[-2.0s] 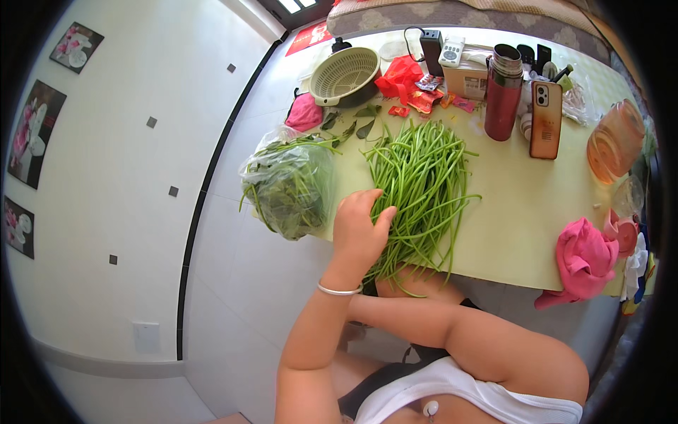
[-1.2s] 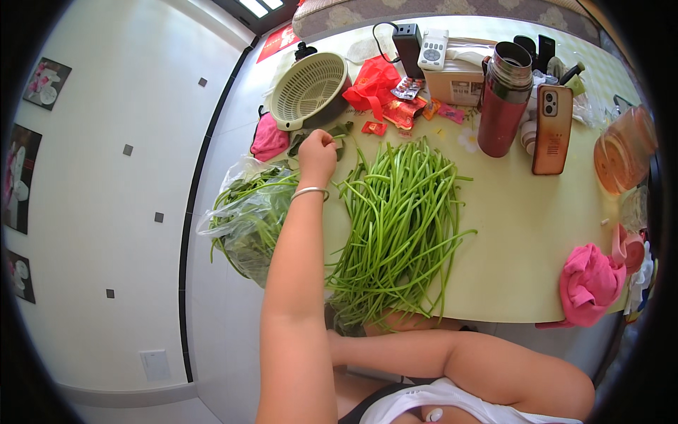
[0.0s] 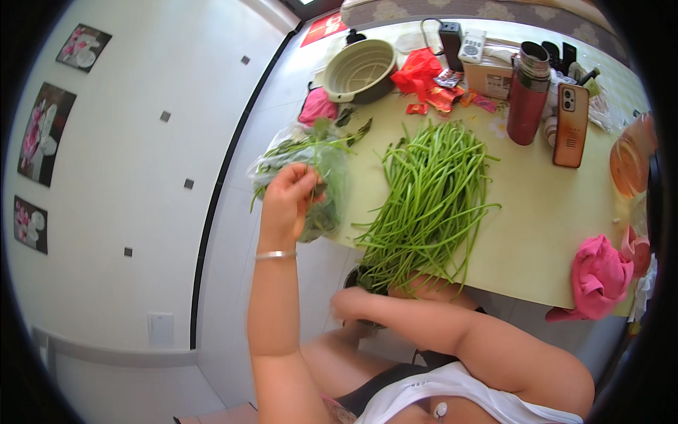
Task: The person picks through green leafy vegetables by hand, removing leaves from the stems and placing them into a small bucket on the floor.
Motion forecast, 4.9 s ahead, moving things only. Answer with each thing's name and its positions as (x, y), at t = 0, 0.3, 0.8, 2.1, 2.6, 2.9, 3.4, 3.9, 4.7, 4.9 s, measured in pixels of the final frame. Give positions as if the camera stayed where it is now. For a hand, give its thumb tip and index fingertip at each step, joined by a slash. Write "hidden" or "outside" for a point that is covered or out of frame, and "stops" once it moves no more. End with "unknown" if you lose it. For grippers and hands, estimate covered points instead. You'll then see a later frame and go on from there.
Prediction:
short leafy sprig: (316, 157) (294, 279) (325, 306) (291, 324) (357, 237) hidden hidden hidden hidden hidden
green leafy stalk: hidden hidden hidden hidden hidden hidden (309, 151) (289, 114) (242, 145) (292, 153)
left hand: (312, 174)/(311, 171) (294, 289)/(296, 289) (327, 303)/(333, 297) (295, 322)/(296, 322) (350, 239)/(351, 234) (412, 200)/(424, 193) (302, 148)/(300, 145) (295, 121)/(287, 121) (252, 145)/(256, 149) (299, 163)/(302, 168)
right hand: (336, 316)/(343, 310) (329, 284)/(329, 283) (344, 291)/(344, 287) (342, 284)/(346, 283) (344, 310)/(343, 306) (336, 305)/(332, 301) (342, 312)/(339, 311) (339, 313)/(340, 312) (341, 310)/(344, 307) (343, 308)/(346, 305)

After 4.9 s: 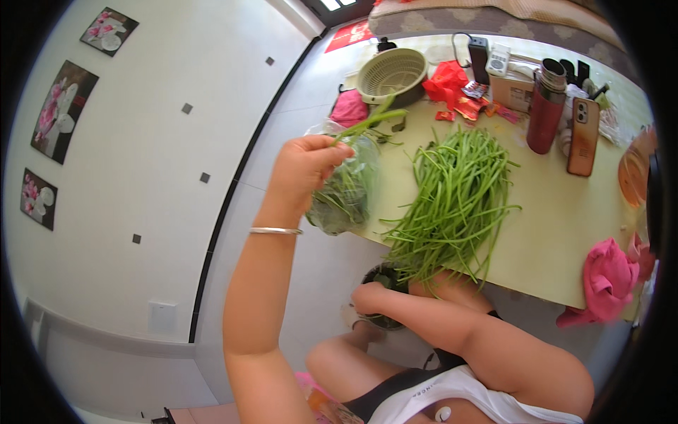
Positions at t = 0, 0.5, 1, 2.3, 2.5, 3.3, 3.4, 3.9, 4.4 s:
clear plastic bag of leafy greens: (343, 187) (343, 187) (343, 187) (343, 187) (343, 187) (343, 187) (343, 187) (322, 183) (323, 181)
green leafy stalk: (339, 138) (393, 163) (300, 288) (360, 241) (413, 181) hidden hidden hidden hidden
left hand: (346, 147)/(347, 153) (395, 157)/(400, 164) (292, 284)/(298, 281) (355, 255)/(361, 251) (417, 197)/(415, 189) (272, 179)/(274, 180) (266, 176)/(269, 177) (240, 155)/(243, 152) (250, 135)/(253, 133)
right hand: (360, 305)/(362, 303) (356, 306)/(357, 306) (350, 279)/(344, 270) (367, 316)/(365, 310) (360, 312)/(358, 307) stops

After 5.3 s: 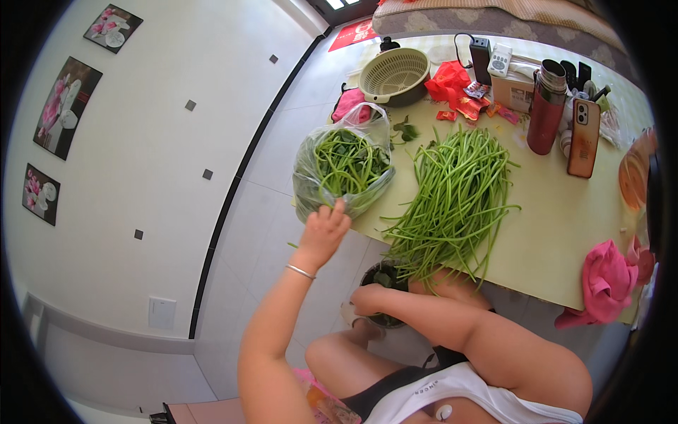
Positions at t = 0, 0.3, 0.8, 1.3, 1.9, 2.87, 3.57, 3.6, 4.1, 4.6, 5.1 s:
clear plastic bag of leafy greens: (341, 167) (336, 170) (336, 170) (337, 174) (326, 174) (337, 176) stops
pair of long curved green stalks: hidden hidden hidden hidden hidden (349, 99) (211, 85) (212, 116) (296, 287) (322, 288) (334, 284)
left hand: (341, 226)/(342, 219) (307, 226)/(311, 213) (325, 228)/(326, 213) (349, 257)/(333, 232) (340, 251)/(334, 236) (345, 240)/(327, 219) (327, 250)/(320, 239) (320, 254)/(314, 244) (289, 291)/(316, 288) (321, 292)/(338, 291) (329, 287)/(335, 291)
right hand: (360, 311)/(361, 305) (359, 310)/(360, 308) (361, 309)/(363, 306) (365, 309)/(369, 302) (318, 230)/(315, 227) (348, 98)/(342, 101) (176, 68)/(187, 70) (184, 105)/(196, 106) (286, 277)/(289, 280) (313, 271)/(307, 273) (331, 268)/(336, 274)

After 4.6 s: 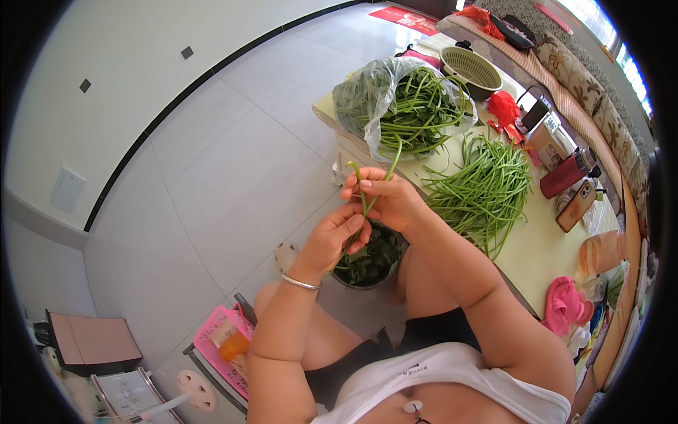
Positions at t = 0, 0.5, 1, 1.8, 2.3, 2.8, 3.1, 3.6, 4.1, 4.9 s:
pair of long curved green stalks: (363, 208) (361, 210) (352, 212) (330, 217) (261, 199) (255, 203) (230, 214) (248, 212) (266, 202) (311, 199)
left hand: (362, 212)/(376, 219) (359, 211)/(363, 219) (351, 219)/(351, 222) (329, 218)/(330, 220) (254, 195)/(266, 191) (244, 193)/(253, 192) (216, 211)/(224, 209) (225, 201)/(231, 199) (247, 195)/(255, 182) (294, 190)/(304, 184)
right hand: (365, 182)/(350, 181) (368, 190)/(357, 201) (390, 205)/(383, 185) (381, 245)/(372, 246) (369, 249)/(365, 242) (335, 233)/(329, 232) (342, 224)/(338, 228) (336, 250)/(327, 242) (337, 227)/(332, 235) (349, 219)/(343, 226)

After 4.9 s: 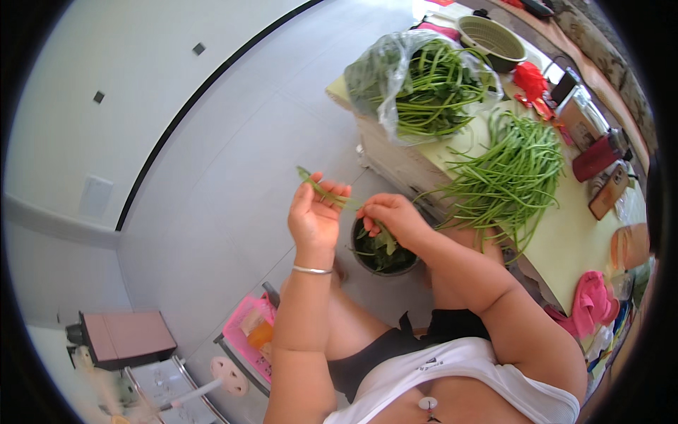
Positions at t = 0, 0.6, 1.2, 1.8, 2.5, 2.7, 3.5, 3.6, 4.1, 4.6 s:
clear plastic bag of leafy greens: (420, 85) (420, 85) (420, 85) (430, 81) (440, 78) (444, 78) (391, 72) stops
pair of long curved green stalks: (324, 191) (276, 183) (546, 151) hidden hidden hidden hidden hidden hidden hidden
bunch of long leafy stalks: hidden hidden hidden hidden hidden hidden hidden hidden (405, 64) (408, 113)
left hand: (306, 183)/(316, 176) (272, 181)/(285, 182) (539, 171)/(537, 163) (393, 88)/(393, 87) (363, 99)/(368, 85) (361, 111)/(365, 100) (353, 133)/(360, 114) (351, 133)/(358, 113) (391, 125)/(397, 99) (392, 117)/(394, 93)
right hand: (367, 208)/(361, 216) (371, 241)/(370, 236) (361, 244)/(355, 242) (355, 238)/(356, 233) (365, 209)/(363, 208) (388, 180)/(386, 180) (405, 93)/(398, 87) (411, 91)/(402, 83) (423, 63)/(416, 52) (395, 101)/(394, 95)

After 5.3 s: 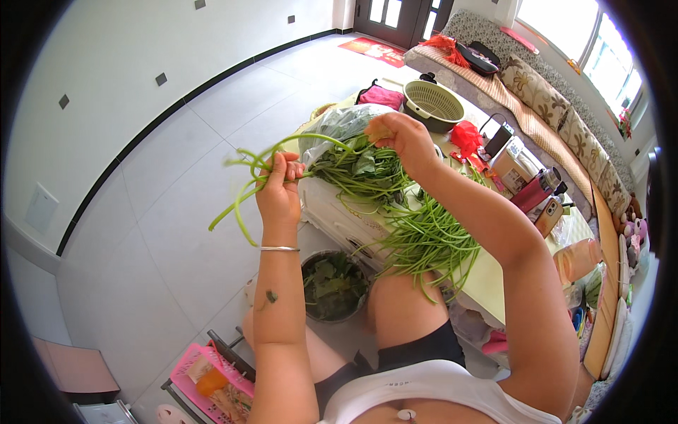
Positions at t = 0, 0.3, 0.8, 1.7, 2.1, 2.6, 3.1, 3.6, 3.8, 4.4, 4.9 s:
clear plastic bag of leafy greens: (356, 148) (356, 148) (356, 148) (369, 145) (368, 148) (367, 144) (367, 141) (367, 144) (363, 140) (353, 156) (361, 164)
bunch of long leafy stalks: (278, 167) (277, 178) (299, 179) (294, 190) (322, 199) (299, 216) (266, 221) (322, 219) (384, 253) (297, 205) (295, 195)
small wilted leaf scrap: (270, 297) (270, 297) (270, 297) (270, 297) (270, 297) (270, 297) (270, 297) (270, 297) (270, 297) (270, 297) (292, 339)
left hand: (275, 155)/(293, 158) (270, 157)/(289, 162) (314, 160)/(327, 155) (310, 171)/(323, 183) (335, 181)/(347, 191) (311, 194)/(325, 210) (269, 198)/(284, 215) (341, 203)/(348, 217) (409, 246)/(402, 256) (312, 186)/(322, 201) (308, 176)/(315, 188)
right hand: (385, 122)/(373, 121) (344, 182)/(333, 148) (321, 158)/(323, 158) (344, 177)/(340, 139) (338, 186)/(340, 172) (345, 174)/(346, 143) (352, 168)/(356, 139) (348, 177)/(330, 164) (322, 155)/(311, 150) (380, 147)/(375, 138) (311, 344)/(295, 338)

